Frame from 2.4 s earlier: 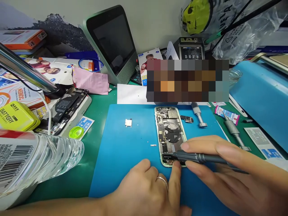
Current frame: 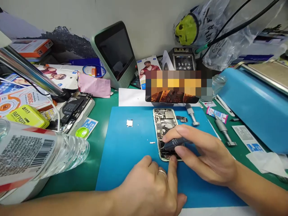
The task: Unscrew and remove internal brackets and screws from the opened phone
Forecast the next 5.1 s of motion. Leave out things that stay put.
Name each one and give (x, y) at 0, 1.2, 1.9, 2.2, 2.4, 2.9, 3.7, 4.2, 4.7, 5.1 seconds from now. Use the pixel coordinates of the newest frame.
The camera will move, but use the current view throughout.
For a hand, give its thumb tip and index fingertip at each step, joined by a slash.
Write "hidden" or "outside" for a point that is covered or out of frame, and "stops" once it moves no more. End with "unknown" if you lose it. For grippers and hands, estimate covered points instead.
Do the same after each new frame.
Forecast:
dark gray precision screwdriver: (176, 143) (175, 150) (177, 152) (176, 153) (174, 152) (173, 152) (172, 151) (169, 152) (172, 152) (171, 154)
left hand: (183, 190)/(174, 158) (183, 194)/(173, 166) (180, 187)/(171, 170) (179, 189)/(170, 173) (179, 188)/(171, 166) (180, 189)/(172, 164) (183, 190)/(173, 166) (183, 191)/(168, 175) (181, 188)/(171, 170) (181, 190)/(170, 174)
right hand: (179, 146)/(176, 129) (183, 152)/(173, 144) (183, 154)/(175, 146) (180, 157)/(174, 149) (182, 154)/(174, 147) (181, 156)/(174, 149) (178, 152)/(167, 147) (175, 154)/(164, 148) (179, 156)/(170, 148) (178, 157)/(168, 151)

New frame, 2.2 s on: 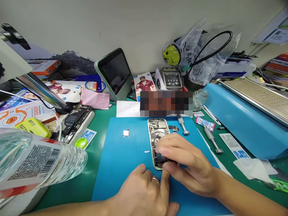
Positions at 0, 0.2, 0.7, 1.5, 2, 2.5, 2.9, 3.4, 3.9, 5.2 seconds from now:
dark gray precision screwdriver: (162, 158) (161, 157) (159, 157) (159, 157) (157, 158) (159, 158) (158, 159) (177, 145) (180, 147) (172, 153)
left hand: (172, 197)/(163, 181) (172, 197)/(164, 174) (173, 197)/(165, 171) (174, 198)/(165, 174) (174, 199)/(162, 183) (173, 196)/(164, 178) (173, 198)/(163, 182) (173, 199)/(168, 165) stops
right hand: (167, 162)/(158, 154) (169, 159)/(158, 152) (167, 161)/(158, 153) (166, 158)/(154, 153) (164, 160)/(152, 153) (167, 162)/(155, 153) (166, 162)/(154, 155) (177, 150)/(183, 133) (180, 151)/(186, 136) (175, 154)/(170, 143)

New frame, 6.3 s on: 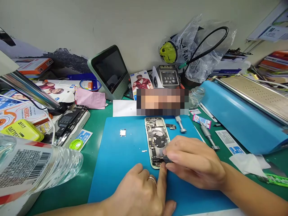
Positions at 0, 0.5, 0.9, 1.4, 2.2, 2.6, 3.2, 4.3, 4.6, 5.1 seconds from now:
dark gray precision screwdriver: (167, 159) (168, 159) (166, 157) (204, 123) (176, 128) (170, 129) stops
silver precision screwdriver: (179, 121) (179, 121) (179, 121) (179, 121) (179, 121) (179, 121) (179, 121) (188, 126) (189, 125) (192, 122)
left hand: (169, 195)/(163, 170) (168, 194)/(164, 166) (169, 196)/(163, 167) (168, 194)/(165, 163) stops
right hand: (169, 162)/(166, 157) (171, 159)/(167, 156) (169, 160)/(165, 155) (193, 124)/(205, 108) (181, 130)/(173, 134) (180, 132)/(169, 134) (184, 128)/(180, 129) (186, 129)/(181, 125) (188, 127)/(184, 125) (189, 124)/(188, 123)

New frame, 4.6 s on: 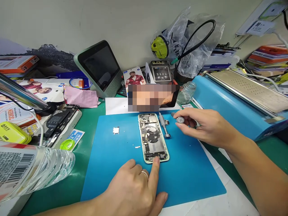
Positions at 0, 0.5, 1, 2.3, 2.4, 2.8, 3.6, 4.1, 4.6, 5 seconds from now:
silver precision screwdriver: (179, 119) (181, 116) (181, 112) (158, 137) (159, 137) (158, 138) (160, 136) (159, 136) (172, 124) hidden
left hand: (160, 187)/(159, 159) (163, 188)/(159, 158) (162, 189)/(159, 158) (163, 186)/(158, 157) (162, 187)/(158, 157) (162, 187)/(158, 157) (162, 187)/(158, 157) (163, 188)/(158, 157) (156, 168)/(158, 165) (155, 164)/(157, 159)
right hand: (178, 121)/(175, 119) (179, 118)/(179, 116) (182, 108)/(179, 107) (158, 140)/(161, 134) (158, 139)/(162, 133) (158, 140)/(161, 133) (160, 138)/(164, 132) (159, 137)/(164, 131) (175, 127)/(184, 109) (183, 127)/(198, 101)

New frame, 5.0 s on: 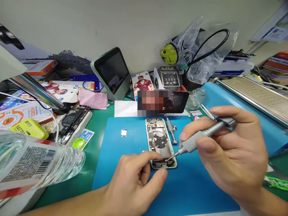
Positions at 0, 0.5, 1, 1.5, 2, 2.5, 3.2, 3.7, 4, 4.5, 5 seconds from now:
silver precision screwdriver: (202, 137) (197, 138) (189, 142) (188, 142) (186, 143) (187, 143) (184, 141) (181, 141) (181, 141) (183, 140) (183, 141)
left hand: (163, 171)/(165, 165) (162, 164)/(166, 160) (162, 162)/(166, 163) (160, 160)/(163, 168) (159, 160)/(162, 168) (160, 160)/(163, 170) (160, 160)/(163, 172) (159, 159)/(166, 166) (160, 159)/(165, 167) (158, 158)/(161, 171) (159, 160)/(162, 172)
right hand: (197, 136)/(212, 112) (198, 136)/(216, 113) (188, 139)/(202, 120) (186, 138)/(199, 119) (182, 141)/(198, 121) (182, 141)/(197, 121) (183, 139)/(193, 115) (180, 139)/(192, 112) (180, 139)/(191, 113) (183, 137)/(195, 112) (183, 137)/(194, 113)

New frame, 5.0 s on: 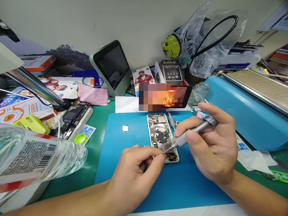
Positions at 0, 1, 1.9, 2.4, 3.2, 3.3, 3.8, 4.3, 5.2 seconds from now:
silver precision screwdriver: (189, 135) (187, 134) (182, 133) (183, 133) (184, 141) (181, 145) (169, 152) (168, 151) (166, 151)
left hand: (163, 155)/(165, 167) (162, 154)/(165, 167) (162, 154)/(168, 163) (162, 154)/(166, 163) (173, 191)/(171, 162) (173, 191)/(167, 159) (172, 191)/(162, 173) (171, 191)/(162, 173) (171, 190)/(160, 177)
right hand: (188, 131)/(201, 106) (186, 131)/(199, 107) (183, 131)/(190, 106) (184, 131)/(193, 104) (177, 144)/(189, 119) (174, 150)/(178, 128) (167, 156)/(160, 143) (166, 155)/(160, 141) (165, 154)/(158, 139)

